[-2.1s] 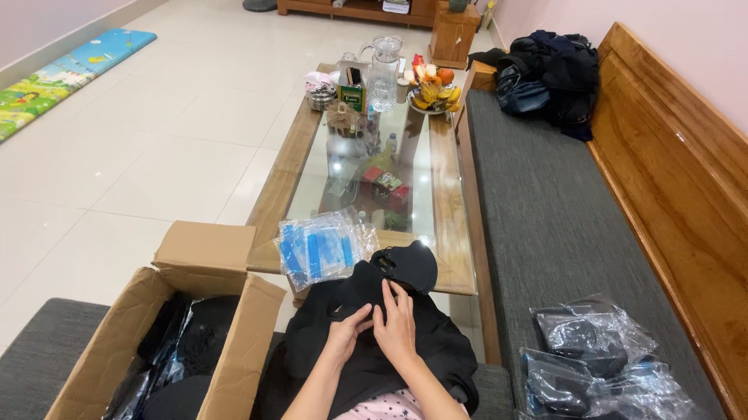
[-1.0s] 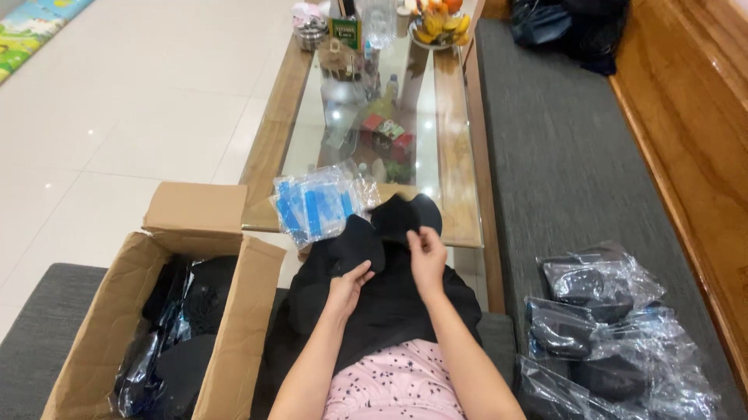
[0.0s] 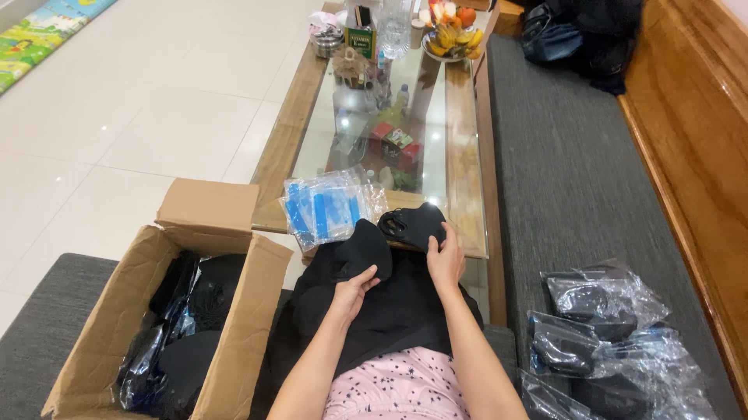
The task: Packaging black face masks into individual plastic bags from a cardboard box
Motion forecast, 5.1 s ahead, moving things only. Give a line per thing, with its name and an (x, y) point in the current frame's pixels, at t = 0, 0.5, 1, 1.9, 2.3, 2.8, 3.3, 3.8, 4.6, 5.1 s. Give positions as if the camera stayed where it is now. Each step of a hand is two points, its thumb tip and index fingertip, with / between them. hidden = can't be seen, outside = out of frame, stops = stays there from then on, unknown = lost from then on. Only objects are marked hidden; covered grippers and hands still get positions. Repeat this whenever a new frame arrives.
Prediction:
black face mask: hidden hidden hidden hidden (374, 235) (415, 225) stops
right hand: (433, 238)/(443, 225) (385, 263)/(393, 240) (385, 266)/(390, 240) (383, 262)/(384, 255) (390, 252)/(387, 246) (430, 238)/(435, 235) (428, 241)/(442, 228) (429, 241)/(442, 229) (383, 262)/(392, 239) (372, 243)/(372, 225)

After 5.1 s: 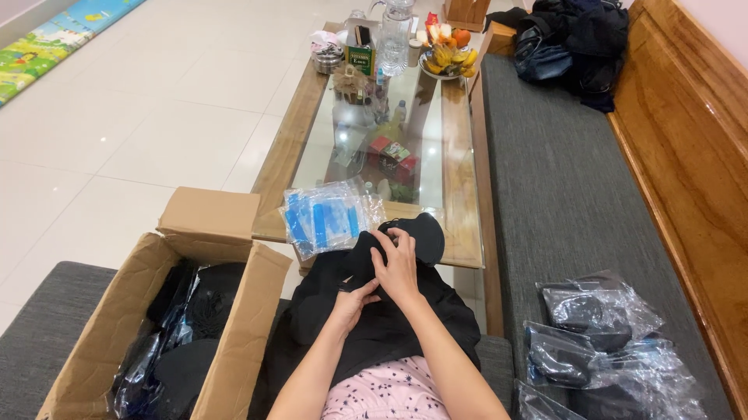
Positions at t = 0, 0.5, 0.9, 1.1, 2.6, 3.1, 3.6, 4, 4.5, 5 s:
black face mask: hidden hidden hidden (372, 245) (419, 235) stops
right hand: (372, 251)/(372, 233) (375, 257)/(376, 252) (380, 266)/(380, 262) (383, 264)/(382, 260) (427, 253)/(436, 243) (404, 255)/(411, 244) (393, 272)/(395, 248) (388, 270)/(391, 247) (381, 255)/(384, 230) (375, 255)/(378, 251)

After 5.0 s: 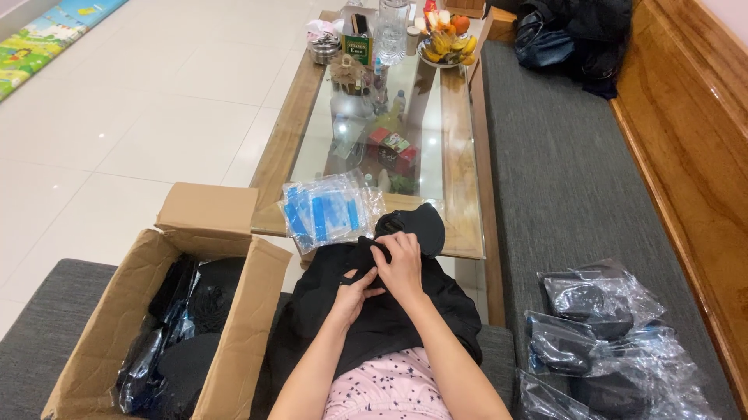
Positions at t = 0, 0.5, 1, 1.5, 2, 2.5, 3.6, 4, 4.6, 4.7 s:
black face mask: hidden hidden hidden hidden hidden (375, 237) (420, 227) stops
right hand: (373, 248)/(376, 244) (378, 264)/(379, 260) (386, 258)/(386, 256) (388, 262)/(390, 242) (382, 264)/(383, 252) (387, 255)/(385, 250) (433, 240)/(440, 232) (394, 253)/(407, 238) (395, 262)/(398, 240) (393, 262)/(394, 246)

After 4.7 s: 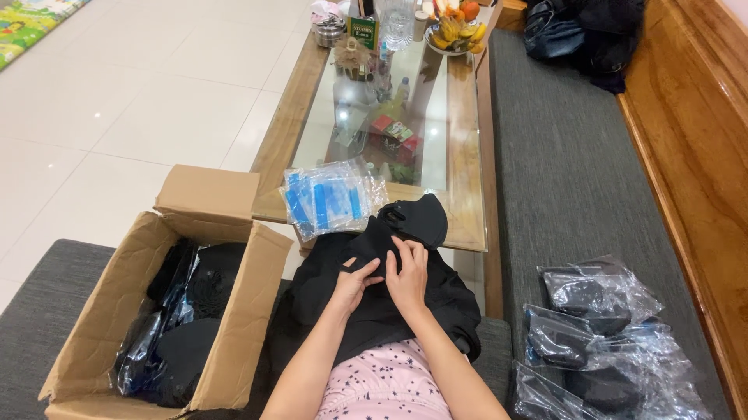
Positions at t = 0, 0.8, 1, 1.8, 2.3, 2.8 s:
black face mask: hidden hidden hidden hidden (378, 233) (413, 216)
right hand: (392, 253)/(393, 237) (385, 258)/(386, 249) (385, 258)/(385, 250) (389, 258)/(388, 250) (391, 257)/(389, 249) (424, 234)/(427, 231)

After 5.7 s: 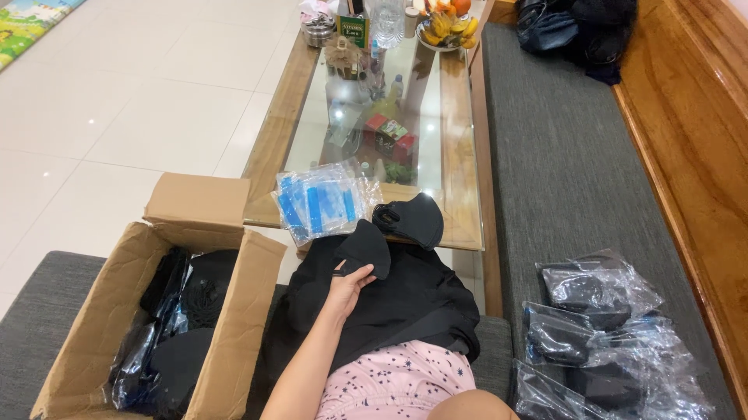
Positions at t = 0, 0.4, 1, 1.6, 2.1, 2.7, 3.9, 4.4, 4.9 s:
black face mask: hidden hidden hidden hidden hidden hidden hidden (369, 232) (408, 215)
left hand: (376, 266)/(364, 262) (376, 264)/(364, 263) (377, 265)/(363, 267) (374, 262)/(358, 267) (379, 265)/(367, 265) (375, 261)/(363, 265) (370, 259)/(361, 261) (375, 264)/(363, 251) (361, 260)/(355, 251)

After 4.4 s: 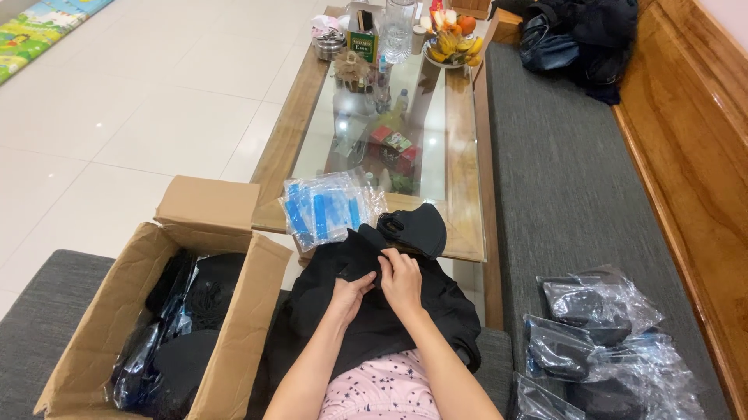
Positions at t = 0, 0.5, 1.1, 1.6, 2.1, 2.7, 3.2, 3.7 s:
black face mask: (374, 239) (413, 224) (414, 227) stops
right hand: (382, 256)/(381, 254) (425, 234)/(429, 233) (429, 240)/(441, 228) (420, 242)/(426, 232) (388, 267)/(392, 244) (382, 268)/(380, 259) stops

